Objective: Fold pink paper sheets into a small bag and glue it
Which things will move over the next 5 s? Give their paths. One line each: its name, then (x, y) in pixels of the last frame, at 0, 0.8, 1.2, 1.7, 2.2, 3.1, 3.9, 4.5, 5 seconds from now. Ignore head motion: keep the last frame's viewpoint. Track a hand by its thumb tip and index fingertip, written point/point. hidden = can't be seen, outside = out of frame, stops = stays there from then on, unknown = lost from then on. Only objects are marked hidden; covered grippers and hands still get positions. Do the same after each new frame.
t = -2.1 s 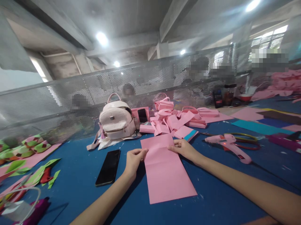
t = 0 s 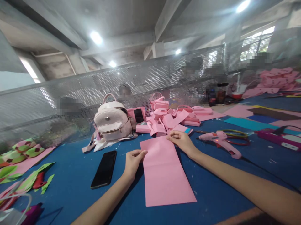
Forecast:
creased pink paper sheet: (163, 170) (156, 183) (152, 183) (152, 184) (151, 183) (159, 175) (157, 168) (149, 144) (154, 143)
left hand: (148, 150)/(144, 160) (150, 153)/(145, 157) (152, 154)/(146, 159) (152, 157)/(143, 161) (152, 157)/(143, 160) (148, 148)/(148, 152) (147, 148)/(147, 148) (135, 138)/(135, 141) (145, 144)/(145, 141)
right hand: (166, 135)/(169, 138) (158, 136)/(158, 150) (147, 160)/(158, 181) (163, 174)/(183, 193) (150, 155)/(162, 170) (149, 152)/(158, 168) (138, 218)/outside (161, 148)/(160, 143) (163, 150)/(161, 145)

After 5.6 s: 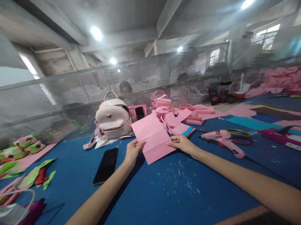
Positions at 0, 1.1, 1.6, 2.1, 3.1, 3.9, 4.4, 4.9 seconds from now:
creased pink paper sheet: (153, 137) (149, 135) (148, 135) (153, 139) (150, 136) (161, 147) (163, 153) (163, 156)
left hand: (147, 141)/(146, 139) (144, 140)/(142, 145) (144, 141)/(143, 143) (148, 143)/(148, 143) (145, 141)/(144, 142) (154, 148)/(153, 149) (155, 152)/(152, 155) (155, 153)/(148, 157)
right hand: (166, 145)/(168, 145) (167, 141)/(169, 143) (167, 143)/(168, 142) (168, 140)/(169, 144) (167, 143)/(168, 146) (169, 138)/(172, 144) (170, 135)/(174, 141) (171, 133)/(172, 140)

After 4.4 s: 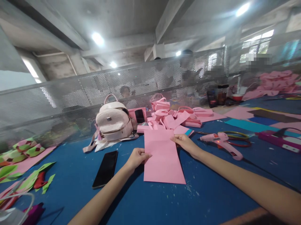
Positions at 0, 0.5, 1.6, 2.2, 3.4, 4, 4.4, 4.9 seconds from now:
creased pink paper sheet: (162, 156) (162, 158) (164, 178) (160, 150) (161, 152) (169, 163) (166, 165) (166, 161)
left hand: (155, 154)/(151, 157) (154, 155)/(148, 160) (155, 169)/(143, 166) (140, 142)/(138, 143) (141, 142)/(139, 143) (147, 141)/(147, 140) (146, 140)/(144, 141) (147, 142)/(146, 143)
right hand: (169, 137)/(173, 144) (170, 136)/(171, 142) (166, 150)/(167, 151) (171, 134)/(171, 136) (170, 139)/(170, 131) (148, 142)/(151, 145) (145, 141)/(144, 140) (147, 135)/(148, 137)

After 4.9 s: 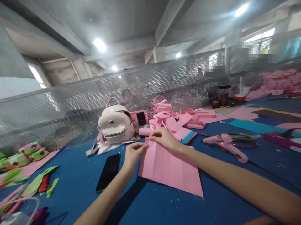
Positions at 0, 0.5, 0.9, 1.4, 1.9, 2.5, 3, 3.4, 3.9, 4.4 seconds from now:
creased pink paper sheet: (169, 164) (165, 149) (163, 152) (163, 157) (163, 159) (169, 171) (167, 169) (168, 168) (170, 172) (167, 170)
left hand: (150, 145)/(148, 146) (144, 140)/(142, 143) (142, 140)/(139, 142) (142, 141)/(139, 144) (142, 143)/(140, 145) (148, 146)/(145, 149) (147, 147)/(142, 149) (147, 147)/(141, 145) (147, 146)/(145, 148) (149, 147)/(147, 149)
right hand: (149, 138)/(150, 140) (160, 122)/(161, 123) (160, 124)/(160, 125) (158, 126)/(161, 129) (159, 127)/(159, 128) (144, 144)/(144, 145) (143, 144)/(143, 145) (143, 144)/(143, 146) (144, 143)/(143, 145) (145, 140)/(144, 142)

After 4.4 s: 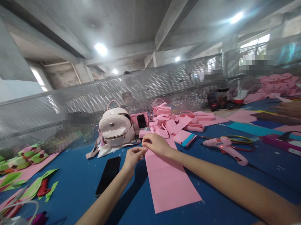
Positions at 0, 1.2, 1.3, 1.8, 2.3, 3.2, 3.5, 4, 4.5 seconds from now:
creased pink paper sheet: (167, 173) (162, 160) (161, 155) (162, 150) (164, 150) (156, 147) (154, 153) (157, 159) (157, 159)
left hand: (149, 149)/(147, 152) (150, 150)/(148, 154) (150, 150)/(147, 155) (149, 150)/(147, 154) (145, 148)/(144, 149) (135, 141)/(135, 143) (134, 143)/(134, 142) (136, 144)/(136, 143) (147, 148)/(147, 149)
right hand: (145, 143)/(144, 145) (151, 126)/(152, 128) (153, 125)/(153, 127) (159, 121)/(159, 123) (162, 120)/(162, 119) (161, 123)/(161, 120) (159, 127)/(159, 127) (152, 141)/(150, 142) (153, 139)/(150, 138)

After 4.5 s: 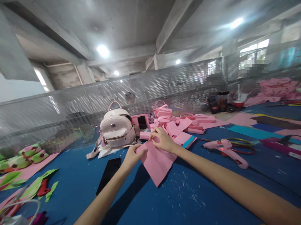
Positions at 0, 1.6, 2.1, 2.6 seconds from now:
creased pink paper sheet: (158, 160) (170, 196) (168, 193) (164, 190)
right hand: (154, 140)/(151, 140) (201, 209)/(195, 217) (190, 219)/(189, 224) (179, 200)/(184, 208)

